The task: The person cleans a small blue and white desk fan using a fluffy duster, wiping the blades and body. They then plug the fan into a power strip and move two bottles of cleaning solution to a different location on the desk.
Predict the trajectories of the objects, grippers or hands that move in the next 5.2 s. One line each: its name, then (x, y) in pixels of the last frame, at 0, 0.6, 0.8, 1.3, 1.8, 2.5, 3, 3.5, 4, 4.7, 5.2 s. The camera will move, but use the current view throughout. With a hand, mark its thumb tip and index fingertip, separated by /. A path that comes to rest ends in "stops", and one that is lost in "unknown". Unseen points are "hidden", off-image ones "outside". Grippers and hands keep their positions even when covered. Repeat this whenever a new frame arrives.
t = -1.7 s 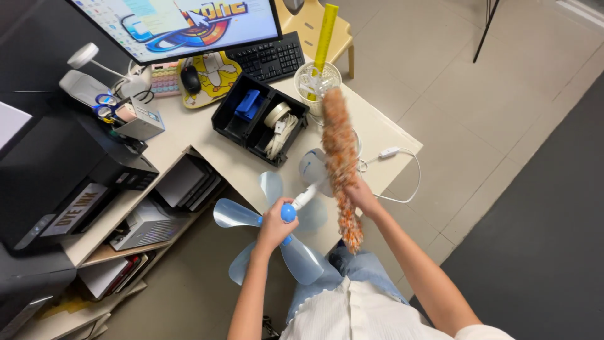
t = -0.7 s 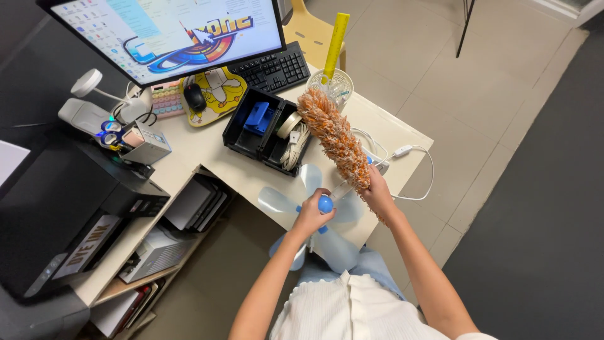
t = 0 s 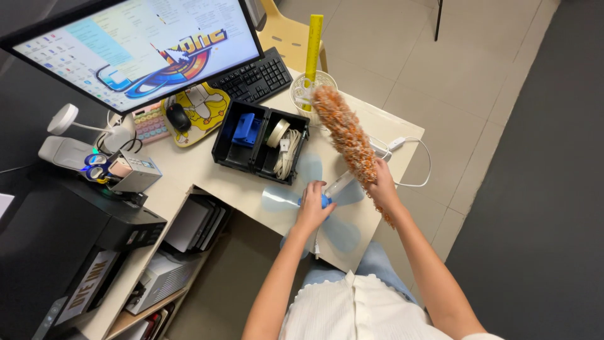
orange fluffy duster: (354, 151) (407, 153) (427, 147) (403, 132) (397, 127) (370, 87) (395, 94) (384, 117) (367, 164) (375, 163) (374, 144)
small blue and white desk fan: (327, 198) (329, 189) (331, 185) (349, 181) (360, 175) (373, 174) (382, 169) (387, 167) (361, 184) (348, 198) (338, 194)
left hand: (334, 204)/(324, 182) (375, 161)/(373, 149) (377, 147)/(371, 147) (376, 122)/(376, 125) (368, 128)/(373, 131) (407, 119)/(395, 100) (362, 134)/(370, 137) (354, 167)/(360, 174) (294, 203)/(317, 210) (272, 226)/(300, 232) (316, 190)/(333, 192)
right hand: (364, 181)/(365, 162) (426, 170)/(425, 169) (433, 162)/(428, 160) (435, 150)/(421, 135) (409, 141)/(399, 135) (415, 115)/(402, 114) (422, 124)/(413, 120) (417, 142)/(406, 141) (408, 182)/(394, 169) (392, 174)/(378, 162) (383, 163)/(377, 152)

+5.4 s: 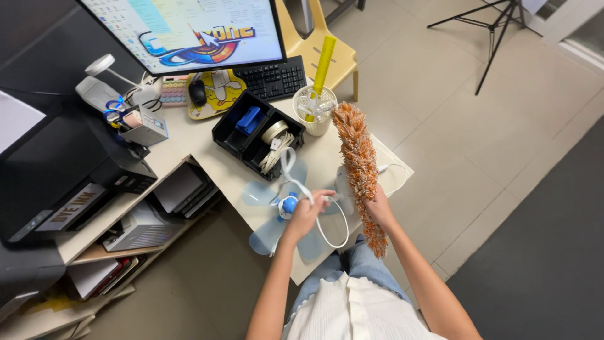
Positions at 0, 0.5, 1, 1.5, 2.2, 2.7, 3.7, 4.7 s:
orange fluffy duster: (361, 175) (366, 167) (360, 184) (363, 168) (330, 133) (321, 178) (324, 188) (308, 151)
left hand: (322, 196)/(332, 194) (348, 201)/(345, 195) (294, 165)/(300, 176) (310, 201)/(304, 212) (317, 184)/(315, 181) (302, 180)/(307, 189) (277, 187)/(289, 195) (305, 210)/(292, 193)
right hand: (363, 195)/(364, 181) (364, 197)/(364, 186) (363, 206)/(362, 200) (359, 190)/(355, 183) (351, 172)/(341, 157) (347, 221)/(333, 210) (333, 209)/(328, 197) (308, 181)/(307, 172)

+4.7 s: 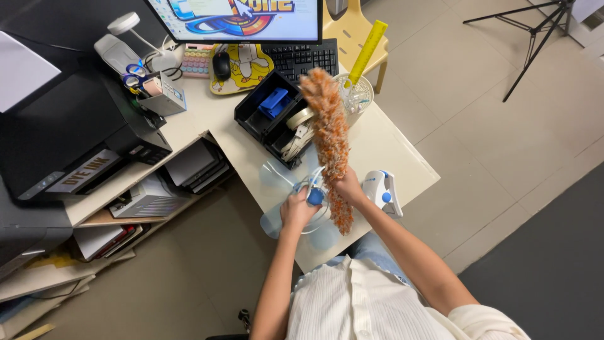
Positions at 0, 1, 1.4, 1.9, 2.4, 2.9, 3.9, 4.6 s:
orange fluffy duster: (332, 146) (293, 188) (324, 161) (414, 164) (402, 152) (396, 151) stops
small blue and white desk fan: (316, 196) (323, 216) (321, 206) (334, 199) (337, 199) (340, 194) (317, 200) (305, 193)
left hand: (321, 207)/(309, 187) (297, 180)/(302, 174) (308, 177)/(303, 193) (334, 174)/(335, 187) (360, 174)/(361, 173) (386, 176)/(380, 161) (347, 196)/(331, 192) (328, 189)/(315, 191)
right hand: (328, 177)/(328, 167) (333, 223)/(323, 202) (360, 207)/(351, 189) (415, 184)/(418, 167) (406, 164)/(405, 149) (396, 164)/(389, 152) (391, 160)/(376, 144) (333, 196)/(315, 172)

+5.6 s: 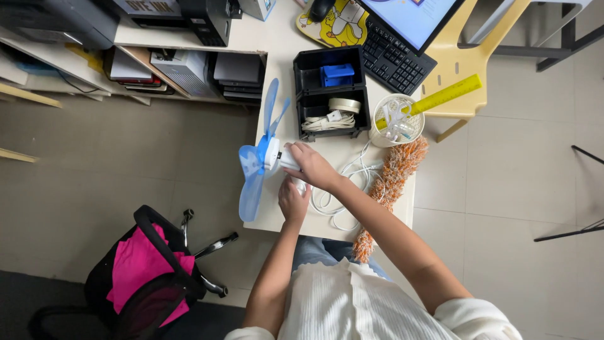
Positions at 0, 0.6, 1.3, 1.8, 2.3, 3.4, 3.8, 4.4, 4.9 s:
small blue and white desk fan: (281, 158) (293, 162) (294, 160) (292, 163) (290, 164) (226, 190) (189, 199) (111, 221) (21, 195)
left hand: (307, 185)/(288, 175) (309, 184)/(294, 174) (313, 185)/(295, 167) (312, 183)/(291, 167) (310, 186)/(293, 172) (247, 205)/(239, 200) (214, 213)/(208, 211) (144, 229)/(132, 225) (71, 201)/(64, 196)
right hand: (285, 171)/(288, 148) (295, 178)/(296, 152) (294, 173)/(299, 149) (294, 180)/(299, 152) (290, 179)/(297, 152) (332, 185)/(317, 157) (301, 209)/(296, 190) (195, 187)/(194, 173) (131, 154)/(135, 150)

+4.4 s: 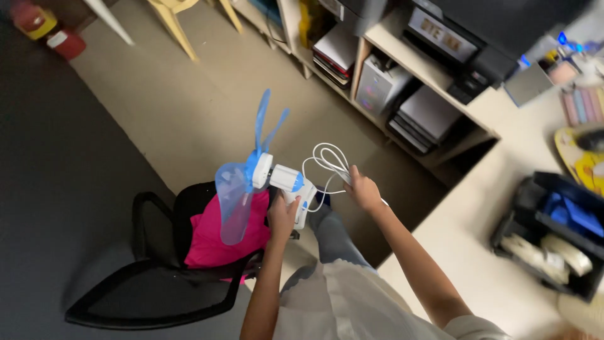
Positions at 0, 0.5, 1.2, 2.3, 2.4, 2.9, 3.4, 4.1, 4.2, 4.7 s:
small blue and white desk fan: (277, 177) (231, 122) (156, 83) (24, 2) outside outside outside outside outside outside
left hand: (300, 199)/(290, 189) (261, 144)/(256, 137) (173, 88)/(168, 82) outside/(19, 10) outside/(14, 6) outside outside outside outside outside
right hand: (346, 184)/(352, 171) (309, 128)/(312, 126) (200, 79)/(204, 84) outside outside outside outside outside outside outside

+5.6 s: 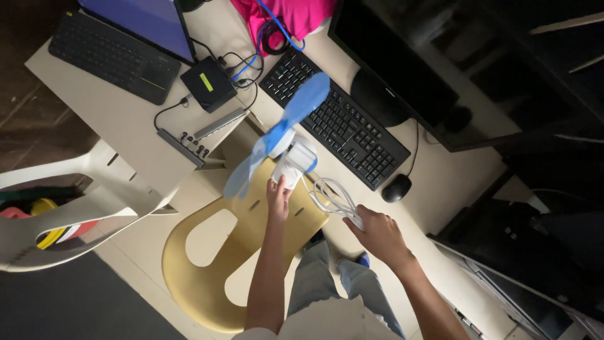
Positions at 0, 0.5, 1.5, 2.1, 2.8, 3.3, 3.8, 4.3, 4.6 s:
small blue and white desk fan: (293, 151) (289, 147) (272, 138) (266, 140) (224, 123) stops
left hand: (283, 178)/(280, 172) (280, 174)/(281, 169) (271, 171)/(274, 166) (267, 170)/(273, 166) (319, 189)/(327, 185) (338, 196)/(331, 190) (367, 232)/(362, 220) (450, 278)/(453, 269) (461, 287)/(467, 276)
right hand: (345, 219)/(360, 221) (349, 224)/(363, 225) (356, 222)/(369, 222) (365, 223)/(376, 221) (364, 214)/(359, 217) (357, 199)/(346, 202) (382, 220)/(375, 214) (416, 247)/(408, 240) (445, 254)/(435, 247)

